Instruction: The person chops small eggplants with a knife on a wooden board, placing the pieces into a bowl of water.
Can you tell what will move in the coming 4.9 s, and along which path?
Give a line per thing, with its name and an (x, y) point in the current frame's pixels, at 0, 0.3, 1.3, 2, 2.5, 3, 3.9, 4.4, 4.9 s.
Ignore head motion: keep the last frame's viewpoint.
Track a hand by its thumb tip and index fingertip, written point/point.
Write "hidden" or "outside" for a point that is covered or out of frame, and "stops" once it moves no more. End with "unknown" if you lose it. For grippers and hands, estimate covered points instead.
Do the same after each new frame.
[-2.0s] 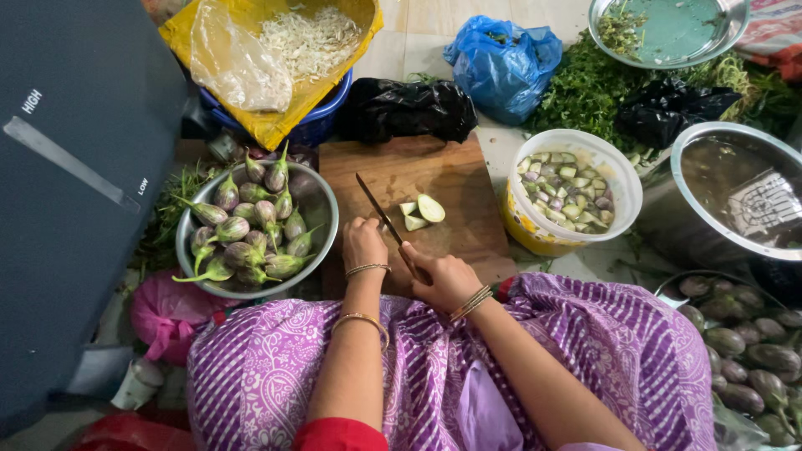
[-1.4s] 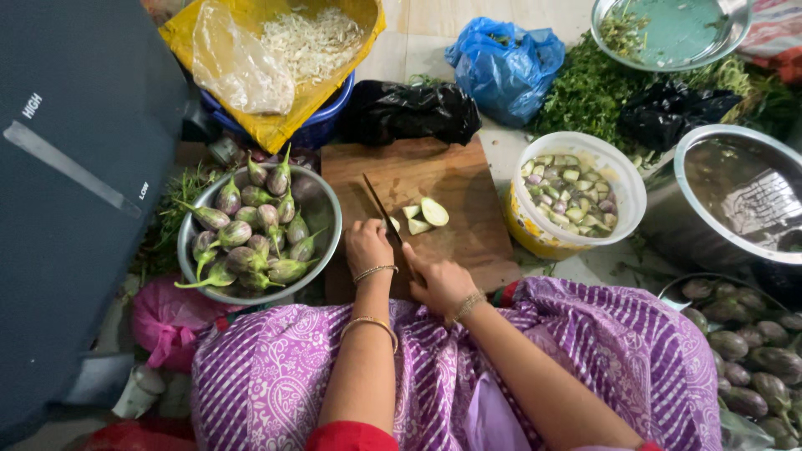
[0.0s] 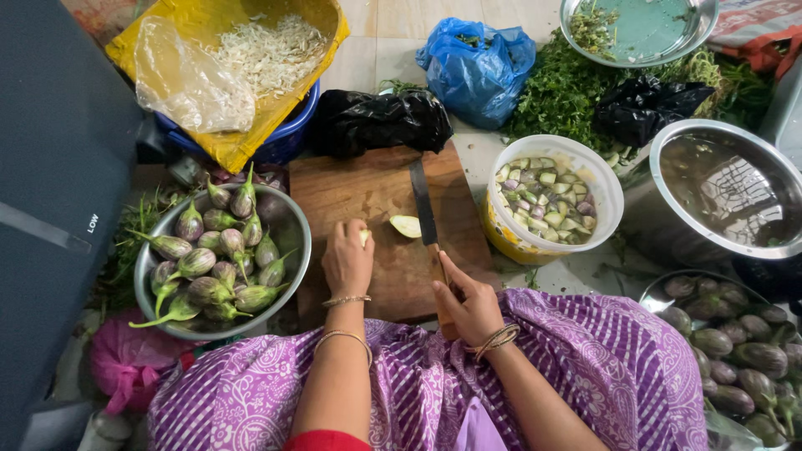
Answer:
kitchen knife with wooden handle: (431, 242) (436, 243) (444, 242) (453, 244) (435, 240) (404, 253) (389, 249) (399, 249) (388, 250)
small cut eggplant pieces: (362, 236) (345, 226) (352, 257) hidden hidden hidden hidden hidden hidden
eggplant half: (406, 225) (406, 225) (406, 225) (398, 231) (393, 234) (378, 230) (382, 234) (380, 231) (379, 227)
left hand: (370, 235)/(361, 229) (343, 200)/(344, 205) (365, 270)/(357, 245) (467, 174)/(482, 152) (396, 252)/(389, 231) (378, 244)/(366, 222) (374, 245)/(365, 219) (373, 235)/(367, 222) (371, 233)/(367, 228)
right hand: (438, 285)/(444, 252) (440, 281)/(449, 250) (442, 278)/(455, 252) (454, 277)/(467, 249) (441, 281)/(450, 254) (430, 302)/(426, 261) (408, 308)/(400, 258) (418, 311)/(420, 260) (410, 311)/(405, 264)

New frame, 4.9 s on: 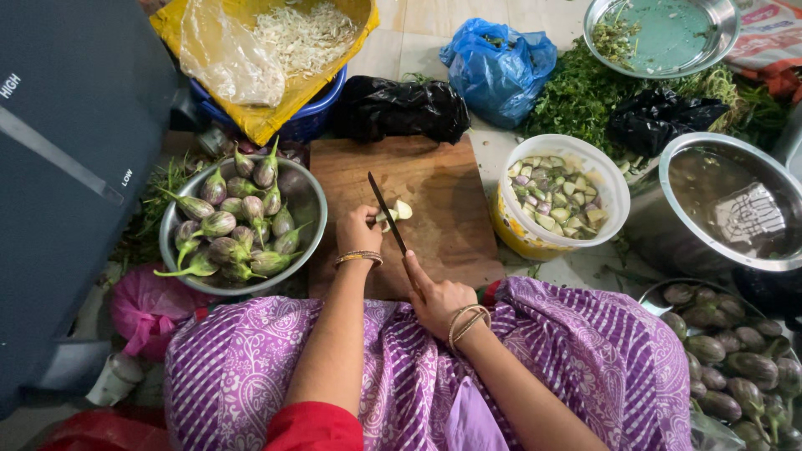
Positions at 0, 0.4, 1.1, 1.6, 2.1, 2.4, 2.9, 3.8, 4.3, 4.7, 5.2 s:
kitchen knife with wooden handle: (396, 234) (392, 230) (385, 228) (438, 231) (417, 231) (406, 232) (398, 226) (454, 223) (450, 215) (451, 236) (441, 224)
eggplant half: (388, 215) (387, 220) (384, 216) (402, 214) (395, 220) (395, 220) (395, 221) (402, 226) (392, 227) hidden hidden
left hand: (381, 220)/(377, 214) (379, 219)/(378, 211) (376, 221)/(367, 200) (410, 230)/(396, 197) (399, 226)/(393, 206) (395, 227)/(390, 214) (392, 229)/(389, 217) (415, 232)/(406, 216) (408, 223)/(392, 218) (495, 121)/(484, 132) (429, 149)/(420, 142)
right hand: (412, 293)/(411, 249) (402, 285)/(400, 240) (398, 292)/(398, 246) (428, 272)/(450, 230) (415, 279)/(429, 234) (411, 287)/(417, 242) (410, 280)/(408, 237) (455, 263)/(466, 226) (447, 250)/(461, 213) (443, 254)/(456, 222) (438, 253)/(449, 220)

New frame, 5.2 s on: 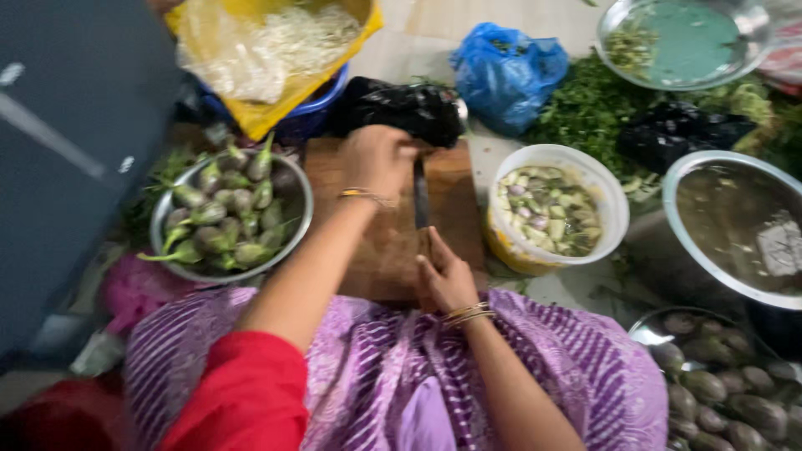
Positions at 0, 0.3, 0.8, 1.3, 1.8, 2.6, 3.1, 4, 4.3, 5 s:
kitchen knife with wooden handle: (422, 225) (429, 236) (436, 219) (415, 236) (409, 215) (407, 230) (402, 225) (401, 214) (403, 218) (389, 215)
small purple striped eggplant: hidden (234, 197) (383, 211) (394, 225) (397, 223) (390, 215) (389, 215) (391, 214) (390, 211) (389, 205)
left hand: (413, 149)/(404, 141) (266, 206)/(237, 186) (390, 217)/(381, 198) (400, 231)/(397, 217) (400, 232)/(396, 214) (393, 226)/(387, 204) (392, 224)/(388, 207) (393, 223)/(390, 205) (391, 221)/(391, 203) (387, 215)/(385, 195)
right hand: (417, 256)/(432, 222) (426, 267)/(440, 231) (440, 266)/(455, 231) (423, 283)/(429, 244) (417, 265)/(422, 224) (413, 278)/(422, 237) (412, 276)/(414, 234) (411, 264)/(415, 221) (413, 268)/(415, 226) (398, 262)/(400, 222)

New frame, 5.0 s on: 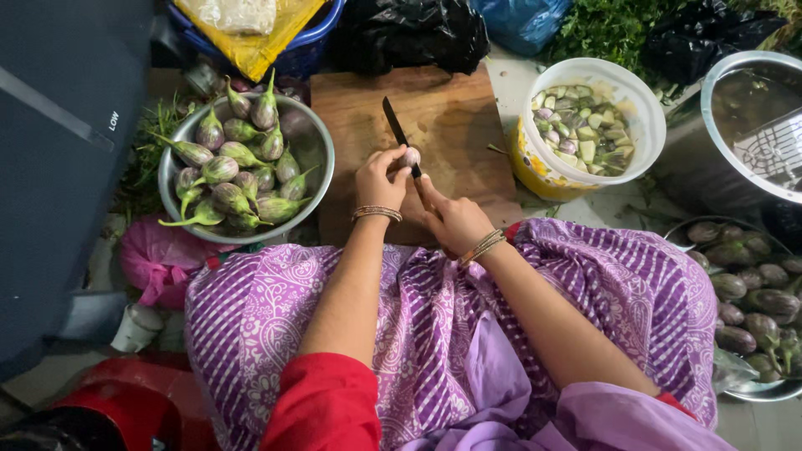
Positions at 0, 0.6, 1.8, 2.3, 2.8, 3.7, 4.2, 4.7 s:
kitchen knife with wooden handle: (412, 167) (409, 177) (406, 179) (398, 182) (385, 167) (415, 189) (394, 190) (413, 166)
small purple striped eggplant: (409, 157) (402, 157) (380, 167) (381, 165) (383, 165) (389, 178) (392, 179) (398, 167)
left hand: (407, 168)/(404, 146) (401, 170)/(393, 145) (377, 169)/(368, 154) (380, 168)/(372, 156) (379, 173)/(373, 156) (391, 183)/(380, 167) (382, 180)/(383, 179) (393, 173)/(384, 147)
right hand: (426, 217)/(424, 174) (421, 231)/(421, 186) (418, 237)/(423, 191) (411, 237)/(411, 192) (396, 223)/(395, 177) (427, 242)/(430, 198) (414, 241)/(409, 201) (431, 225)/(430, 180)

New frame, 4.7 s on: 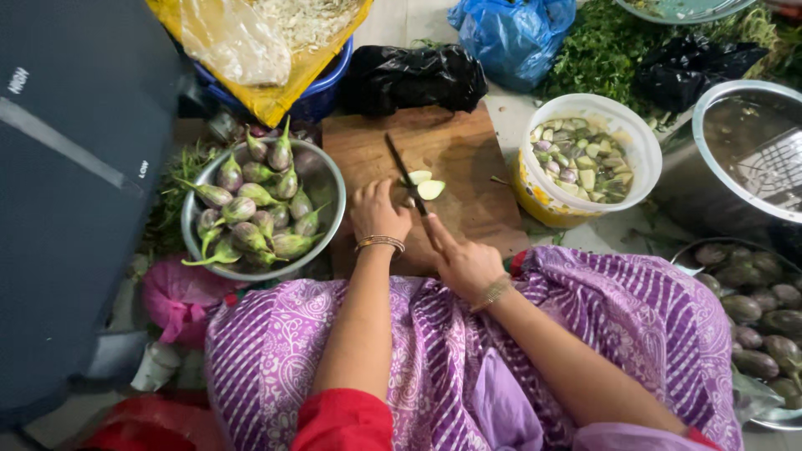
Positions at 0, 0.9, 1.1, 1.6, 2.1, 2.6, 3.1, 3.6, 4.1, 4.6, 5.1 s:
kitchen knife with wooden handle: (417, 200) (427, 220) (426, 224) (425, 222) (411, 207) (450, 201) (439, 211) (436, 212) (429, 207) (436, 218) (426, 208)
left hand: (399, 206)/(389, 182) (409, 209)/(401, 193) (404, 209)/(402, 196) (406, 211)/(398, 204) (406, 214)/(400, 207) (424, 215)/(418, 177) (426, 207)/(416, 180) (421, 207)/(414, 192) (417, 206)/(416, 187) (418, 203)/(416, 198) (419, 206)/(417, 203)
right hand: (438, 256)/(434, 213) (437, 276)/(441, 233) (436, 275)/(440, 233) (439, 276)/(440, 233) (427, 251)/(420, 216) (455, 258)/(465, 212) (448, 265)/(455, 223) (441, 271)/(447, 224) (441, 264)/(442, 218) (445, 269)/(450, 224) (433, 262)/(436, 219)

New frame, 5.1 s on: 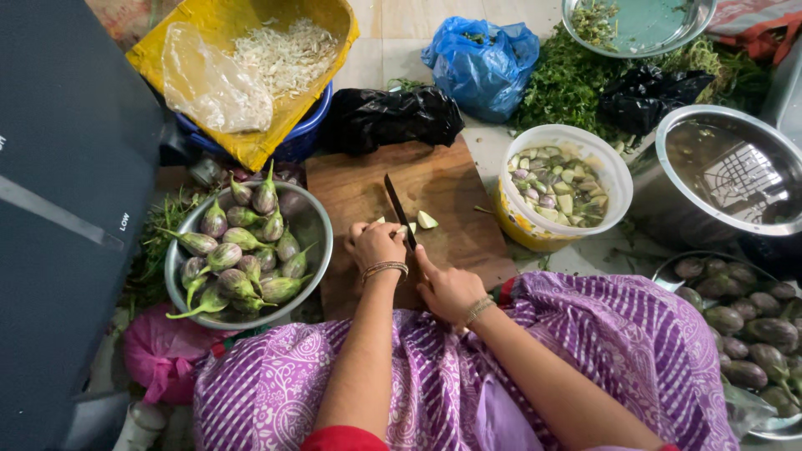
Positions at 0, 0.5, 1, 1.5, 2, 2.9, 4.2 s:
kitchen knife with wooden handle: (410, 234) (419, 243) (439, 239) (441, 237) (436, 238) (439, 236) (428, 228)
eggplant half: (406, 229) (416, 216) (418, 226) (403, 230) (407, 224) (403, 239) hidden
left hand: (402, 233)/(400, 230) (394, 231)/(386, 214) (419, 235)/(417, 222) (401, 222)/(368, 194) (414, 232)/(405, 218) (415, 232)/(403, 236) (476, 217)/(469, 216)
right hand: (421, 288)/(420, 244) (438, 293)/(435, 250) (446, 285)/(451, 242) (445, 283)/(453, 241) (439, 283)/(446, 240) (441, 281)/(449, 238) (432, 287)/(436, 254)

